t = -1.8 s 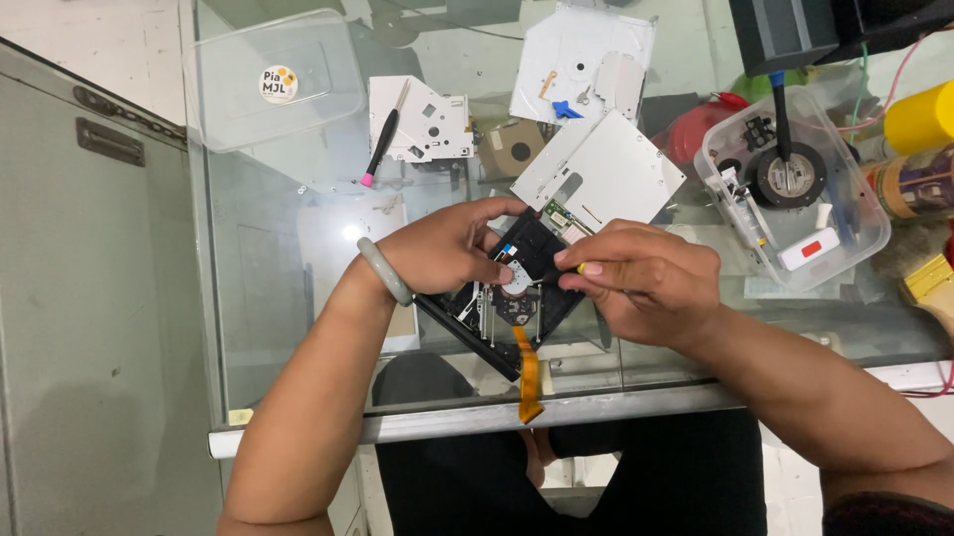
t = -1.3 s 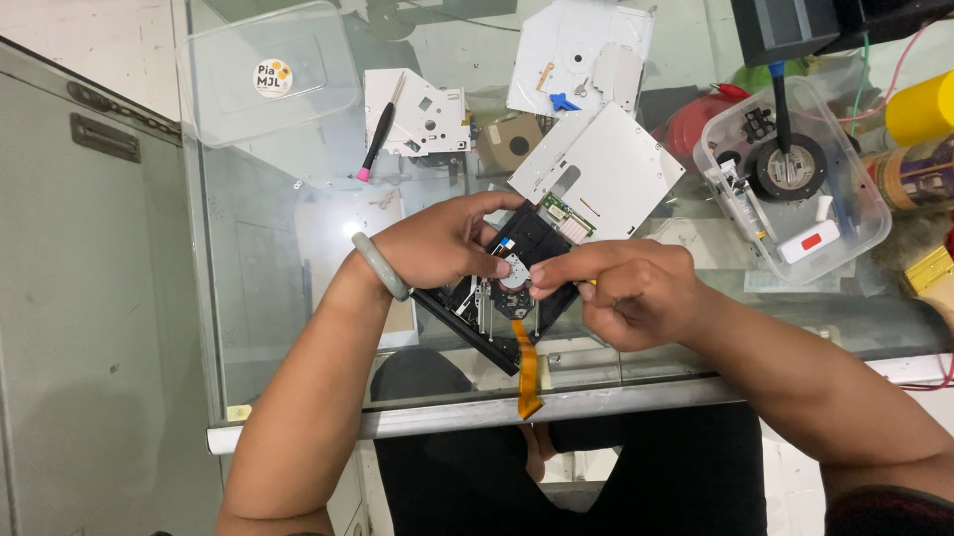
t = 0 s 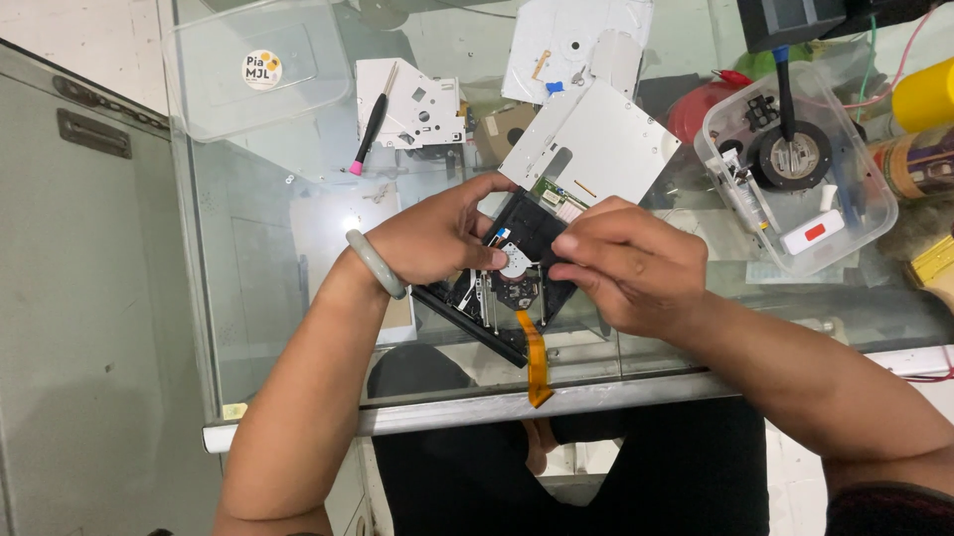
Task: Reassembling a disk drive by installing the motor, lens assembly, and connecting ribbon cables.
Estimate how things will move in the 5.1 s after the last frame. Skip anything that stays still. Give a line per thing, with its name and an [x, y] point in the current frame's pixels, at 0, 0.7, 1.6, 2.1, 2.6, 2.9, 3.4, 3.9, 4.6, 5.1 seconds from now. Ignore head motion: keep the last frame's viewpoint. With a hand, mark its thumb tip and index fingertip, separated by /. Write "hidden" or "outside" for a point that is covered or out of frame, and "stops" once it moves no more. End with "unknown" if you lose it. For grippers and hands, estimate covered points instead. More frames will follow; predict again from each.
round silver spindle motor: [513, 262] [513, 260] [516, 255] [549, 233] [552, 221] [554, 225] [544, 207] hidden hidden hidden
small yellow screwdriver: hidden [640, 201] [615, 203] [604, 203] [598, 197] [600, 199] [617, 183] hidden hidden [323, 173]
black disk drive tray with orange ribbon cable: [502, 278] [504, 276] [502, 278] [497, 254] [500, 272] stops
left hand: [499, 260]/[518, 202] [501, 255]/[516, 196] [513, 246]/[523, 197] [490, 195]/[491, 178] [548, 219]/[558, 185] [559, 242]/[563, 194] [545, 221]/[555, 184] [554, 246]/[560, 234] [567, 234]/[562, 241] [560, 237]/[545, 260]
right hand: [553, 264]/[552, 245] [631, 205]/[621, 185] [541, 266]/[542, 260] [569, 217]/[567, 220] [571, 201]/[569, 209] [578, 205]/[574, 209] [596, 190]/[588, 194] [372, 186]/[358, 191] [315, 169]/[309, 182] [338, 182]/[330, 197]

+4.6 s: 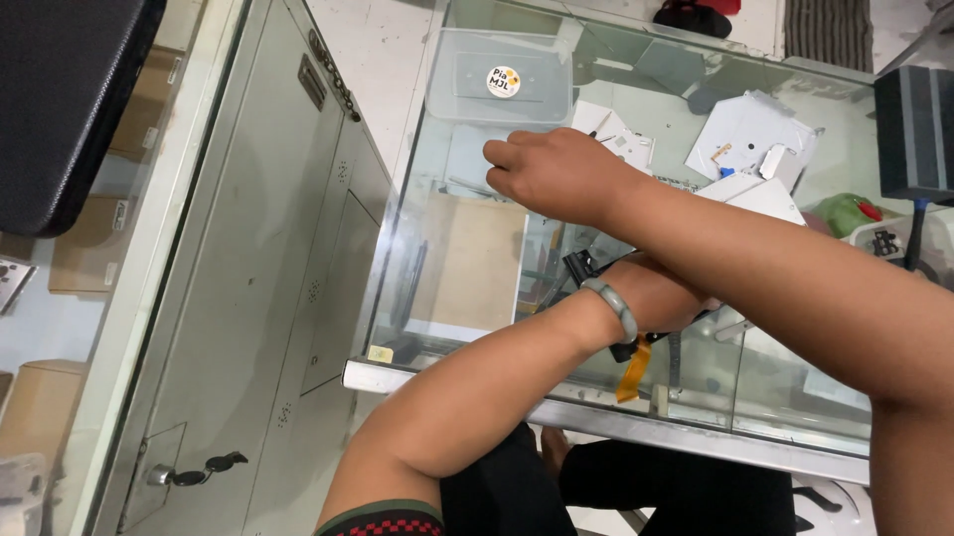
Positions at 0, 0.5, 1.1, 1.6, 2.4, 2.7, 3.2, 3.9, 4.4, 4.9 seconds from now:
round silver spindle motor: hidden hidden hidden hidden [744, 258] [718, 211] [736, 232] [762, 252] [771, 259] [773, 260]
small yellow screwdriver: hidden [533, 175] [532, 170] [532, 166] [895, 232] hidden hidden hidden hidden hidden
left hand: [721, 287]/[703, 294] [704, 289]/[680, 306] [700, 293]/[682, 312] [699, 293]/[686, 308] [738, 274]/[744, 248] [720, 229]/[725, 192] [720, 239]/[725, 222] [747, 253]/[760, 225] [751, 283]/[769, 237] [765, 291]/[781, 235]
right hand: [521, 171]/[512, 179] [544, 186]/[528, 196] [547, 181]/[525, 180] [544, 183]/[517, 183] [862, 213]/[843, 205] [802, 219]/[794, 206] [766, 236]/[755, 229] [756, 266]/[768, 234] [761, 273]/[781, 237] [781, 271]/[790, 248]

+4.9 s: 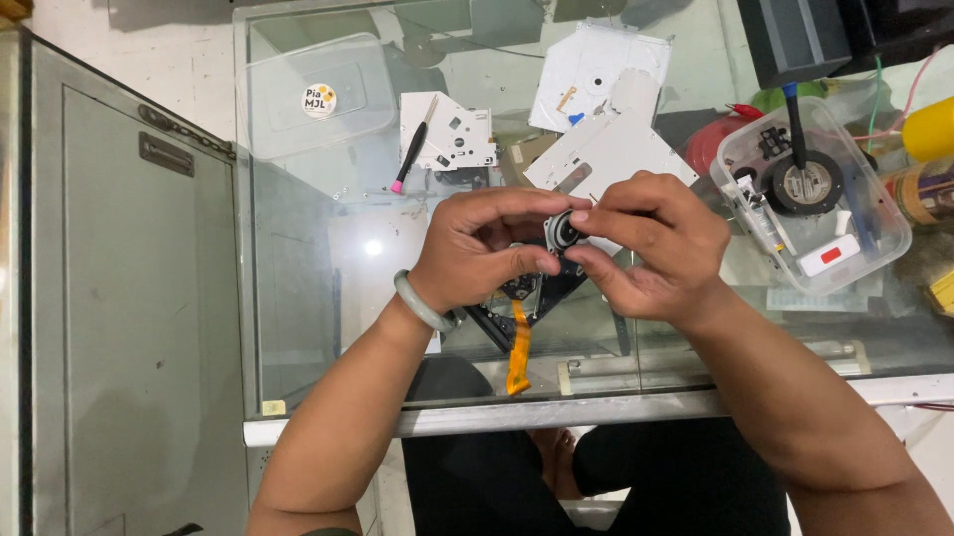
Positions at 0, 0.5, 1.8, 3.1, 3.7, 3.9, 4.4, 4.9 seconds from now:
round silver spindle motor: [562, 231] [560, 232] [580, 234] [569, 238] [570, 208] [576, 200] [555, 190] [555, 193]
left hand: [566, 265]/[567, 200] [564, 271]/[557, 205] [574, 259]/[570, 260] [547, 237]/[545, 227] [539, 207]/[538, 207] [536, 206]/[537, 180] [543, 192]/[538, 165] [546, 204]/[537, 167]
right hand: [571, 242]/[570, 216] [559, 238]/[572, 212] [610, 214]/[571, 232] [587, 232]/[587, 273] [585, 211]/[587, 201] [587, 207]/[595, 194] [568, 204]/[564, 198] [583, 193]/[588, 180]

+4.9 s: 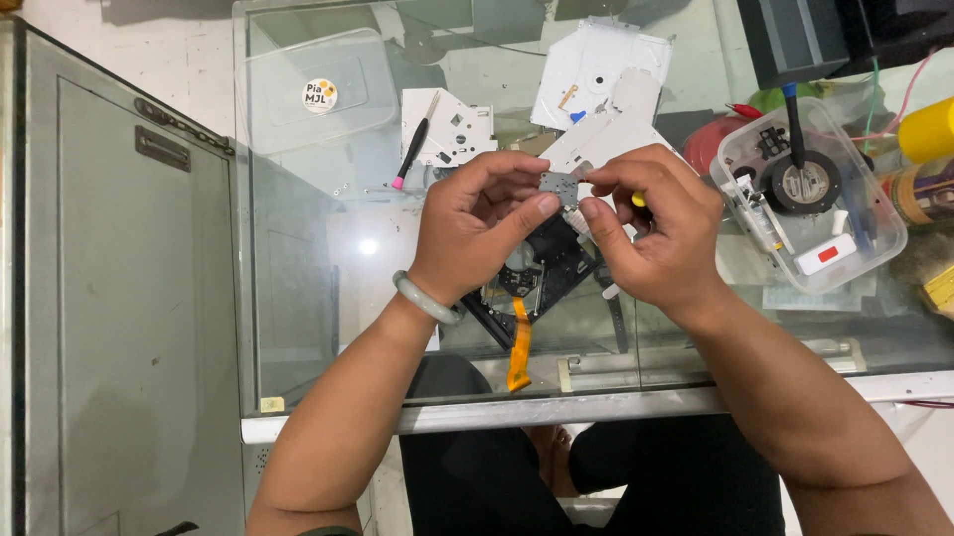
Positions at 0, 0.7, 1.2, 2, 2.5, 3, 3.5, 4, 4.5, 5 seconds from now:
round silver spindle motor: [559, 189] [521, 178] [509, 217] [504, 242] [500, 236] [497, 236] [500, 241] [504, 249] [506, 255] [503, 257]
small yellow screwdriver: [638, 199] [609, 212] hidden hidden [603, 214] [599, 210] [599, 210] hidden hidden hidden
small green circuit board: hidden [556, 234] [574, 212] [553, 219] [536, 239] [533, 236] [531, 237] stops
left hand: [550, 199]/[541, 163] [512, 185]/[509, 152] [498, 223]/[501, 201] [497, 248]/[496, 232] [494, 241]/[491, 226] [493, 242]/[490, 227] [495, 245]/[494, 231] [492, 245]/[501, 239] [492, 251]/[501, 247] [493, 254]/[498, 250]
right hand: [587, 189]/[592, 176] [596, 245]/[566, 240] [614, 221]/[602, 207] [579, 253]/[568, 237] [557, 263]/[556, 246] [552, 262]/[551, 249] [550, 260]/[550, 245] [551, 254]/[548, 246] [552, 262]/[548, 245] [555, 263]/[546, 251]

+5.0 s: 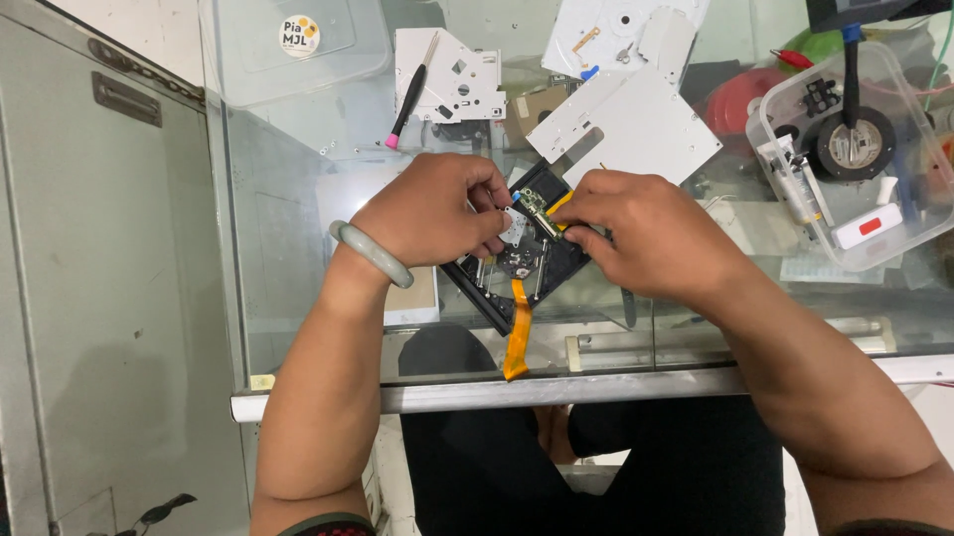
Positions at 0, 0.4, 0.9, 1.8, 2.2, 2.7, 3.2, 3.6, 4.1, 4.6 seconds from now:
round silver spindle motor: [511, 226] [506, 225] [503, 225] [490, 237] [486, 245] [488, 275] [498, 254] [504, 228] stops
left hand: [501, 223]/[505, 219] [494, 219]/[499, 216] [489, 220]/[497, 217] [472, 231]/[488, 227] [470, 238]/[482, 227] [476, 265]/[495, 232] [477, 248]/[500, 187] [489, 221]/[505, 212] [489, 225]/[501, 222] [490, 227]/[504, 224]
right hand: [568, 233]/[558, 220] [559, 237]/[552, 222] [557, 240]/[545, 223] [549, 245]/[543, 229] [544, 245]/[547, 207] [547, 249]/[543, 223] [548, 243]/[532, 215] [555, 236]/[532, 222] [548, 233]/[540, 217] [546, 233]/[537, 224]

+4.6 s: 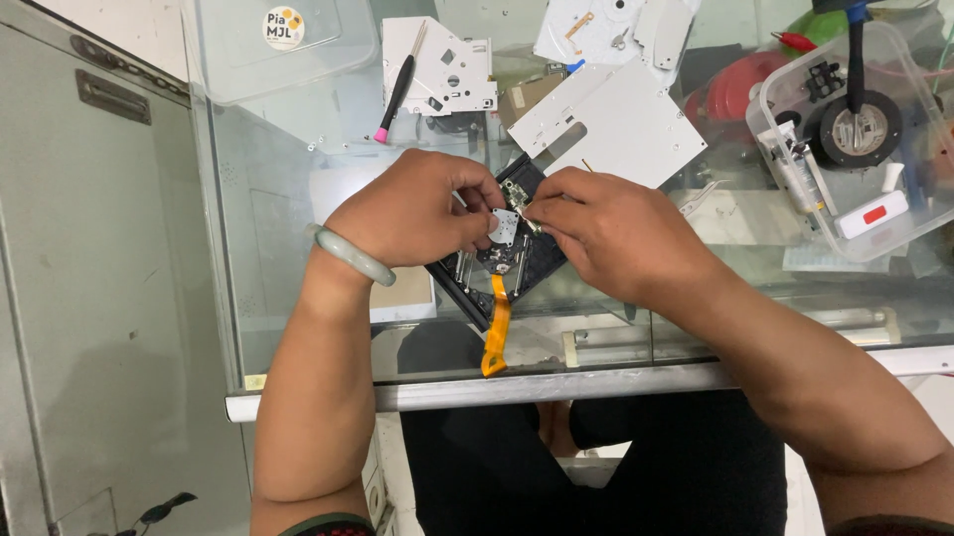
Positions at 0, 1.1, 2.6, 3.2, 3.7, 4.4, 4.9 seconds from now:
left hand: [484, 221]/[499, 218] [475, 217]/[473, 216] [478, 216]/[468, 225] [475, 211]/[467, 223] [479, 213]/[467, 222] [481, 212]/[467, 223] [471, 233]/[453, 238]

